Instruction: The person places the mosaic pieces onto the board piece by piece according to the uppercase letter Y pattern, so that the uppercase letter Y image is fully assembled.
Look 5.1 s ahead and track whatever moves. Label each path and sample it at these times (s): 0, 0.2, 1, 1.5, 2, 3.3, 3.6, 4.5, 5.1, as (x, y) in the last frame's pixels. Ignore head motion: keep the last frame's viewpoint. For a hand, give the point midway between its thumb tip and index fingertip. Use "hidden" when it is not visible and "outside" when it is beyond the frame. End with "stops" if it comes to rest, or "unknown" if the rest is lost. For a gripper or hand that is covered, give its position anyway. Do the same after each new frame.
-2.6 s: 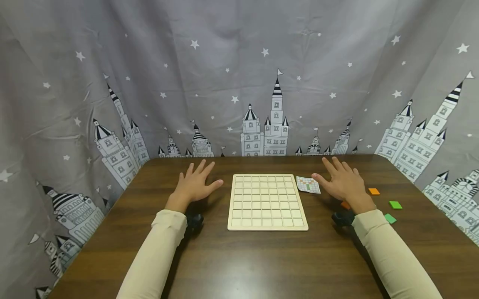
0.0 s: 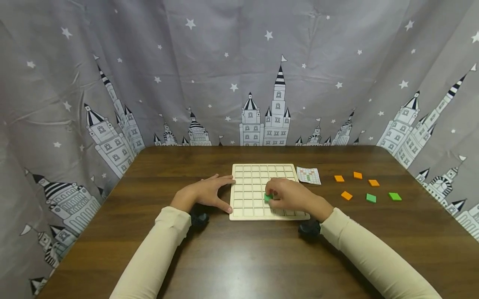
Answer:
green square tile: (371, 198) (371, 198) (371, 198) (371, 198) (371, 198) (343, 183) (314, 177) (267, 192) (266, 194)
right hand: (260, 198) (260, 201) (262, 201) (276, 198) (343, 186) (332, 184) (304, 180) (256, 194) (258, 193)

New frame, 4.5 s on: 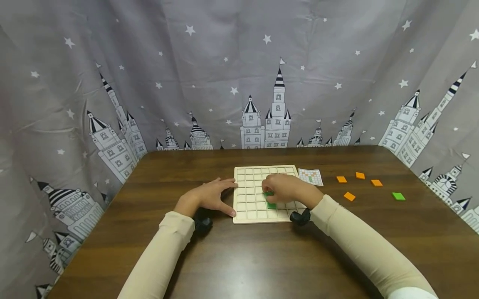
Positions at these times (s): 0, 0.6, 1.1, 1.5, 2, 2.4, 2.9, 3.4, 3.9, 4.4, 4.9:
lime green square tile: (399, 196) (399, 196) (398, 196) (397, 196) (396, 196) (384, 192) (369, 187) (303, 176) (272, 187) (268, 189) (269, 189)
right hand: (258, 196) (260, 195) (322, 181) (379, 188) (388, 197) unknown

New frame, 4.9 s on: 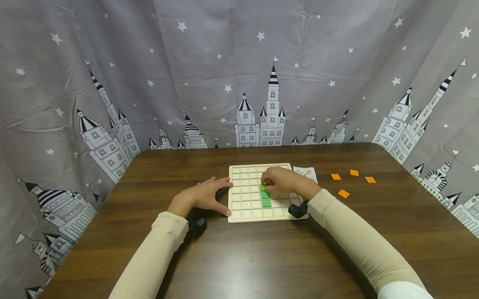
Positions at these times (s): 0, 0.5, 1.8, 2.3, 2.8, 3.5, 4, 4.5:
orange square tile: (344, 194) (344, 194) (347, 190) (323, 179) (268, 168) (247, 172) stops
right hand: (255, 187) (263, 183) (336, 192) (313, 180) (259, 171) (237, 174) stops

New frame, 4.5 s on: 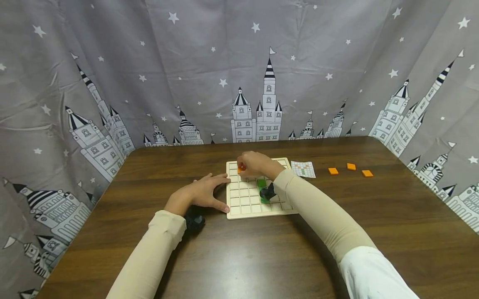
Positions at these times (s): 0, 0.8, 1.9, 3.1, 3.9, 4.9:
orange square tile: (333, 171) (333, 171) (330, 169) (287, 162) (251, 177) (253, 177)
right hand: (232, 172) (234, 171) (316, 171) (277, 164) (243, 178) (268, 165)

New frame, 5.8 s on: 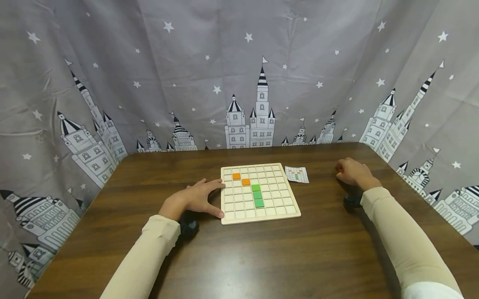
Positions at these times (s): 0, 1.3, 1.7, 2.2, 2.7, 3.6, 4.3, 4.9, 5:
orange square tile: hidden (299, 168) (266, 177) (264, 180) stops
right hand: (329, 171) (289, 170) (256, 178) (254, 180) (253, 180) (334, 164) (357, 177) (356, 178) (352, 177)

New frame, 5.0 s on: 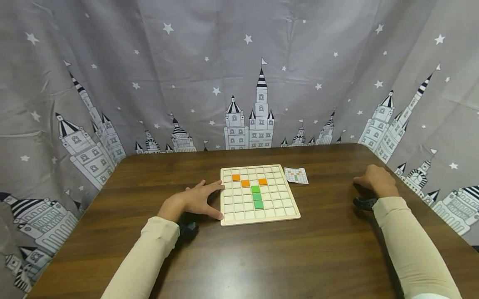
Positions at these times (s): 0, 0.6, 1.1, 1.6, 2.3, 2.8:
orange square tile: hidden (318, 165) (270, 170) (270, 173) stops
right hand: (351, 178) (308, 166) (260, 174) stops

